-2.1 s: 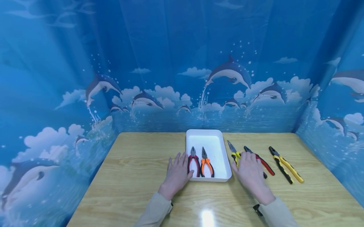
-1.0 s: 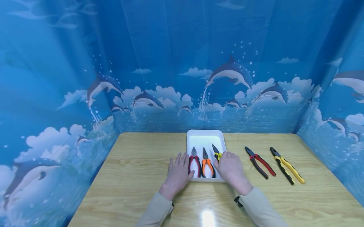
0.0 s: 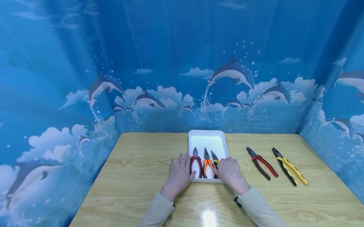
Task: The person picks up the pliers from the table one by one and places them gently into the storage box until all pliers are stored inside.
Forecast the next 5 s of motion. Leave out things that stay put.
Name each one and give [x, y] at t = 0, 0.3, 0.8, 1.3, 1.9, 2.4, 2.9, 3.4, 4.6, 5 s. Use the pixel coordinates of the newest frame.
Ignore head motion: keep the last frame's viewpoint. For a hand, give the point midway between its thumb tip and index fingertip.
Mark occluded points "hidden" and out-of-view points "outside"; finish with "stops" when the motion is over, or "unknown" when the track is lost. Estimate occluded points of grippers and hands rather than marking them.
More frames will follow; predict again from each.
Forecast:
right hand: [219, 170] [219, 172] [218, 170] [218, 169] [217, 162] [225, 156] [241, 154] [259, 162] [261, 167] [261, 163]

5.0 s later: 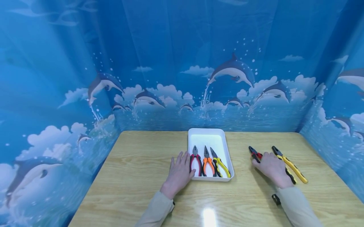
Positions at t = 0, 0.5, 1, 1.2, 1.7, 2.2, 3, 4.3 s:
red and black combination pliers: [258, 156] [252, 149] [241, 148] [238, 148] [228, 144] [221, 140] [218, 143] [215, 145]
right hand: [261, 162] [254, 157] [244, 157] [241, 157] [231, 151] [221, 145] [217, 148] [216, 154]

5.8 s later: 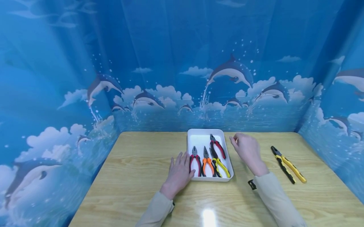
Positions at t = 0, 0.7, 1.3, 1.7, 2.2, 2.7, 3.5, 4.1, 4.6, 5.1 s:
large yellow and black pliers: [283, 160] [283, 160] [283, 160] [283, 160] [283, 160] [283, 160] [282, 161] [279, 161] [275, 161] [272, 161]
right hand: [233, 140] [245, 144] [251, 143] [257, 142] [272, 146] [285, 160] [285, 169] [282, 167] [277, 166] [274, 166]

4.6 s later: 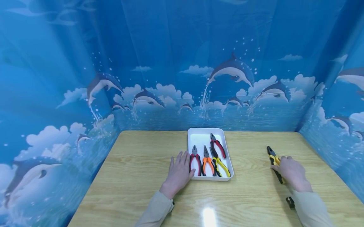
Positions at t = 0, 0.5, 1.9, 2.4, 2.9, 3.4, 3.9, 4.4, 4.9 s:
large yellow and black pliers: [276, 161] [273, 161] [262, 160] [257, 160] [252, 159] [249, 160] [246, 160] stops
right hand: [278, 166] [274, 165] [263, 164] [259, 164] [254, 164] [251, 166] [248, 166] stops

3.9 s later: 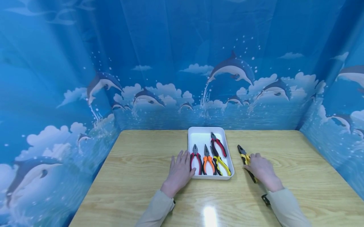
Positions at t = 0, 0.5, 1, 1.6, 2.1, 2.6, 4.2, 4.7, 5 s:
large yellow and black pliers: [246, 159] [245, 159] [245, 160] [247, 158] [247, 157] [249, 154] [229, 148] [216, 142] [210, 140]
right hand: [249, 164] [247, 167] [247, 167] [249, 163] [249, 163] [250, 161] [230, 156] [218, 147] [210, 146]

